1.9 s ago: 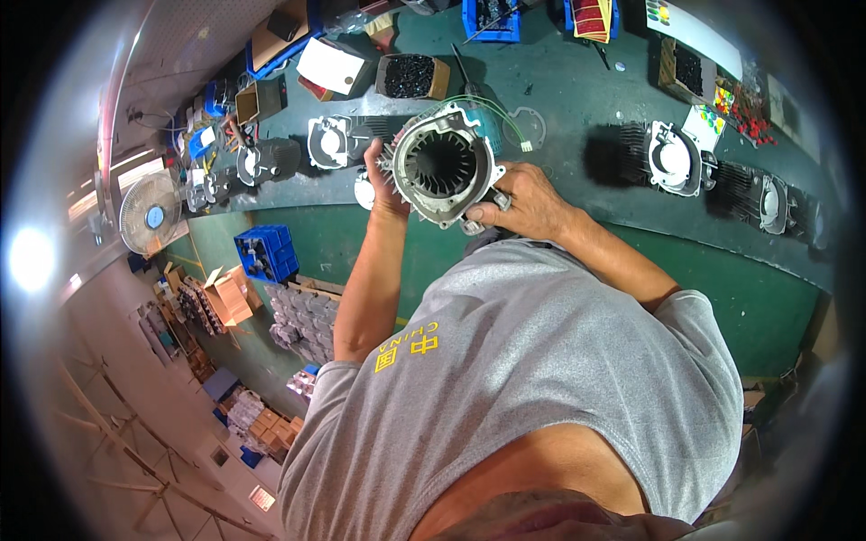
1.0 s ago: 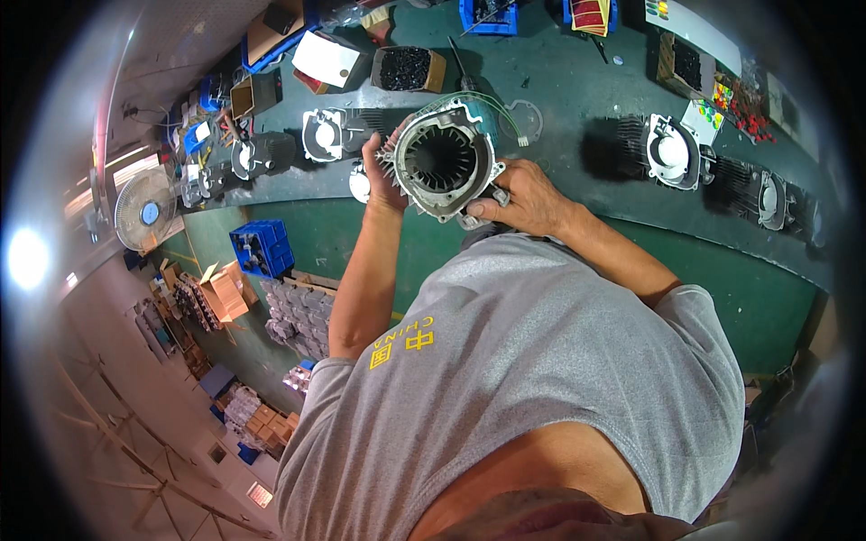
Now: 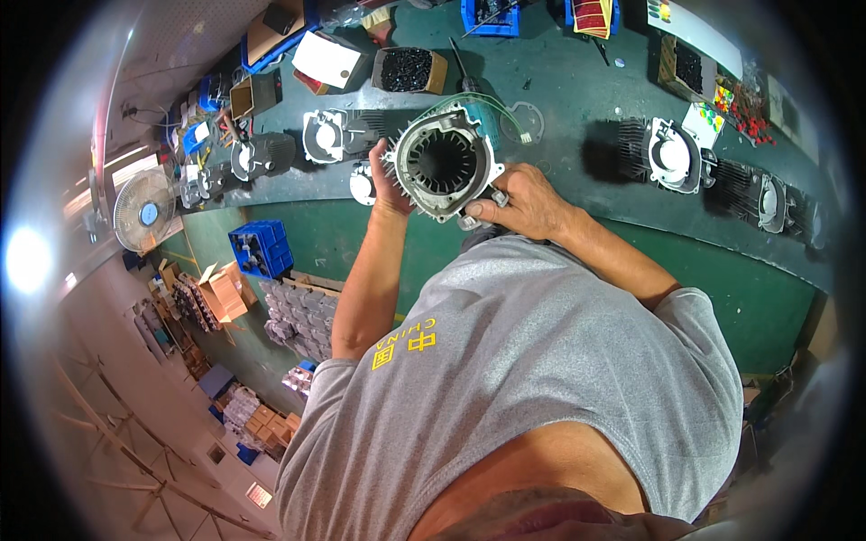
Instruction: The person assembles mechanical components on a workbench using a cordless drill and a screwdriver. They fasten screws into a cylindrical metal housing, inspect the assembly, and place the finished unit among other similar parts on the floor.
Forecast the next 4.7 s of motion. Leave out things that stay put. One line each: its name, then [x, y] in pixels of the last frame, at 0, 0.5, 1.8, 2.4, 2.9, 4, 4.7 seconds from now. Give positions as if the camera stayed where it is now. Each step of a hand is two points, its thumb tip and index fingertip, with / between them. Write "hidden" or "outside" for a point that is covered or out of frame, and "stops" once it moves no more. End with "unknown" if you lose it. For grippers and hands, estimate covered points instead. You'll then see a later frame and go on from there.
finned cylindrical metal housing with green wire: [442, 161] [442, 159] [477, 153] [437, 161] [431, 172] [433, 173] [554, 164]
left hand: [377, 141]/[426, 133] [378, 139]/[419, 132] [407, 137]/[414, 138] [366, 157]/[399, 145] [354, 161]/[389, 136] [359, 157]/[393, 138] [498, 140]/[512, 142]
right hand: [468, 214]/[483, 198] [469, 206]/[483, 194] [549, 136]/[517, 155] [473, 196]/[476, 192] [471, 212]/[470, 201] [463, 214]/[467, 201] [572, 185]/[580, 206]

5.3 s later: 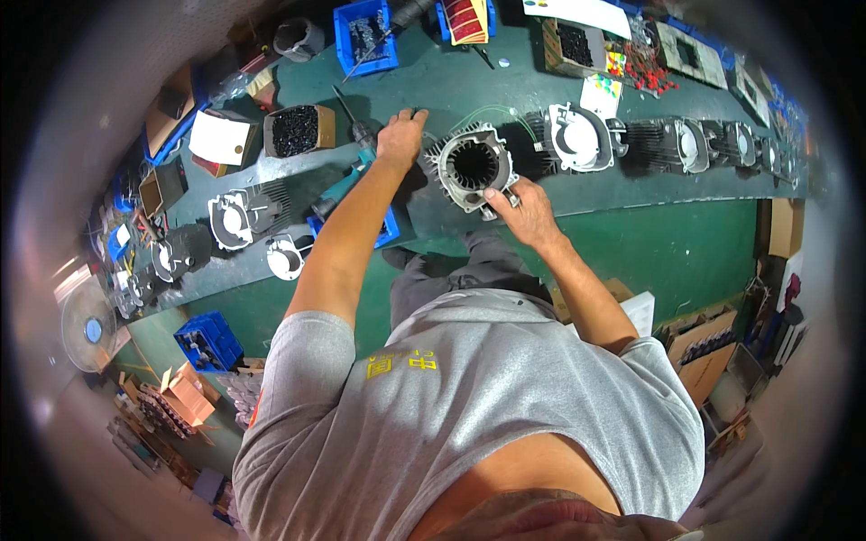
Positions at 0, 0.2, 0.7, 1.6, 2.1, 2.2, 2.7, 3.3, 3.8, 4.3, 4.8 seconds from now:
teal cordless drill: [355, 168] [355, 168] [355, 168] [375, 163] [374, 171] [344, 197] [347, 252] [346, 244] [339, 256] [348, 212] [384, 165]
small screw: hidden hidden hidden hidden hidden hidden [517, 151] [519, 161] [499, 165] [465, 156] hidden
left hand: [416, 131]/[422, 113] [410, 128]/[414, 123] [404, 121]/[402, 112] [371, 181]/[359, 159] [365, 203]/[351, 158] [357, 243]/[351, 197] [388, 267]/[376, 250] [386, 264]/[374, 243] [372, 275]/[366, 258] [382, 243]/[370, 209] [415, 217]/[385, 162]
right hand: [487, 195]/[496, 188] [490, 201]/[498, 183] [528, 212]/[533, 202] [476, 249]/[470, 238] [530, 241]/[523, 231] [528, 224]/[519, 210] [537, 155]/[525, 156] [534, 154]/[526, 158] [504, 166]/[496, 166] [466, 159]/[470, 147] [468, 165]/[467, 158]

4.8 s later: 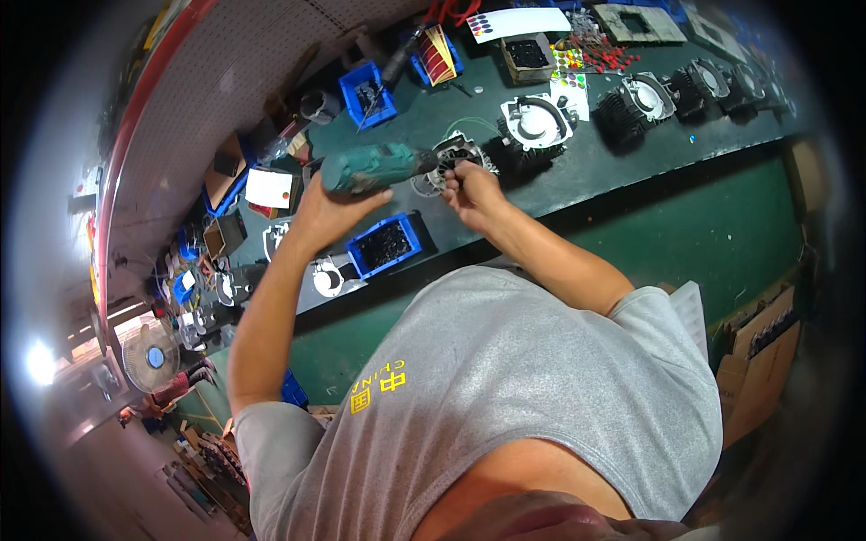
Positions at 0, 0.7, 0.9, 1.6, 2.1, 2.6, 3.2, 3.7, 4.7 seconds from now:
teal cordless drill: [369, 168] [445, 98] [447, 98] [448, 100] [442, 100] [443, 101] [438, 103] [433, 104] [391, 111]
left hand: [391, 196]/[370, 166] [431, 146]/[435, 111] [429, 144]/[437, 109] [435, 147]/[440, 114] [425, 146]/[434, 108] [423, 149]/[442, 120] [413, 149]/[428, 118] [414, 153]/[429, 114] [381, 159]/[387, 121]
right hand: [453, 171]/[450, 164] [475, 185]/[490, 164] [474, 184]/[490, 169] [477, 178]/[485, 174] stops

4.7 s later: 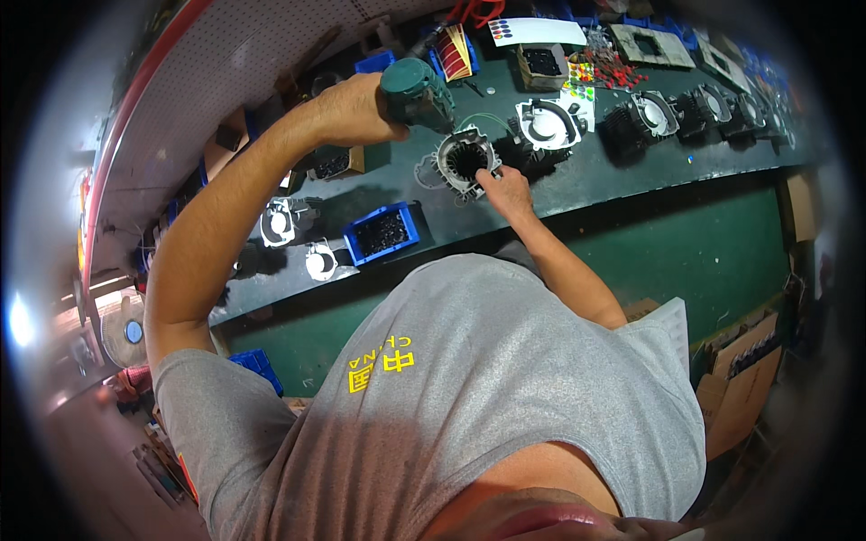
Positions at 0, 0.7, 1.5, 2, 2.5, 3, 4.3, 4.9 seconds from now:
teal cordless drill: [415, 93] [409, 95] [424, 87] [425, 90] [427, 85] [425, 85] [392, 106] [387, 121]
left hand: [400, 138]/[409, 103] [395, 136]/[402, 103] [409, 128]/[420, 98] [418, 133]/[422, 105] [411, 126]/[413, 92] [406, 124]/[417, 100] [386, 155]/[391, 125] [386, 169]/[387, 130]

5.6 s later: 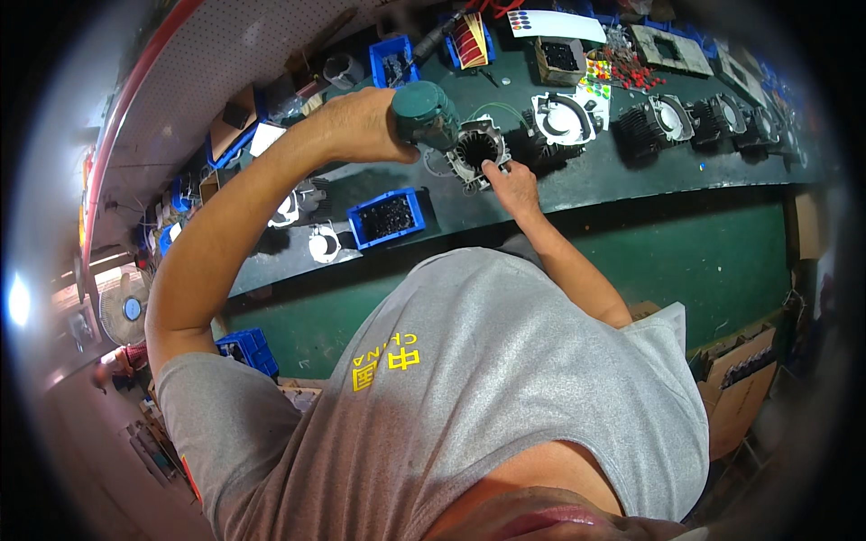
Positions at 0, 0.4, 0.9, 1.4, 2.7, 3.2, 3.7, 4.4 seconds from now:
teal cordless drill: [425, 114] [424, 112] [424, 115] [427, 114] [497, 116] [476, 107] [436, 104] [403, 120]
left hand: [410, 159]/[415, 121] [414, 153]/[416, 121] [411, 155]/[415, 123] [410, 157]/[415, 120] [448, 146]/[450, 124] [422, 144]/[433, 128] [403, 144]/[417, 113] [397, 156]/[396, 123]
right hand: [488, 164]/[501, 172] [487, 164]/[500, 172] [489, 164]/[500, 170] [490, 164]/[501, 171] [519, 164]/[523, 172] [510, 163]/[515, 173] [498, 159]/[511, 169] [482, 167]/[495, 168]

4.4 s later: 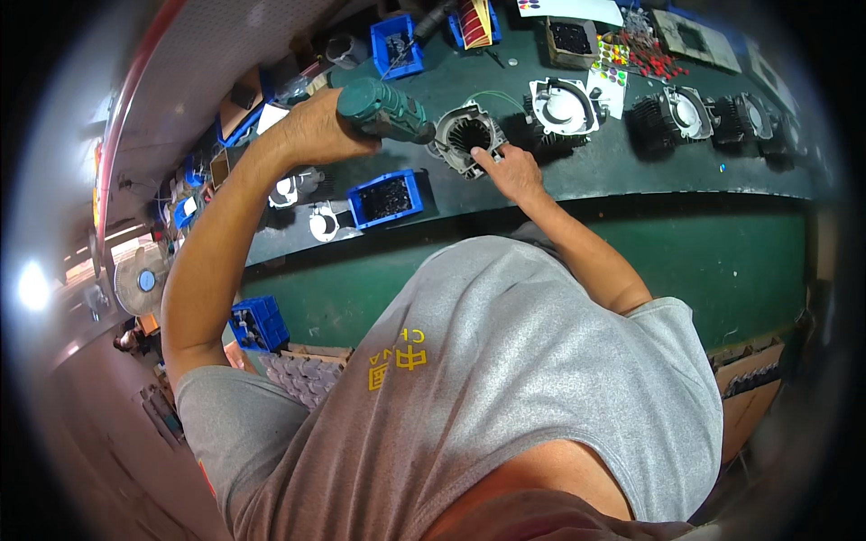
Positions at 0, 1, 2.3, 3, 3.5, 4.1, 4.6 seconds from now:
teal cordless drill: [380, 111] [357, 111] [390, 125] [389, 124] [351, 127] [310, 212] [307, 210]
small screw: hidden hidden hidden hidden hidden [432, 109] [403, 87]
left hand: [373, 149]/[375, 114] [363, 157]/[359, 119] [368, 161]/[372, 135] [369, 163]/[369, 136] [356, 168]/[349, 135] [336, 228]/[329, 210] [333, 217]/[336, 204]
right hand: [476, 153]/[493, 153] [483, 157]/[504, 149] [461, 146]/[457, 142] [458, 150]/[455, 143] [455, 142]/[448, 136] [437, 111]/[435, 108] [404, 84]/[404, 91]

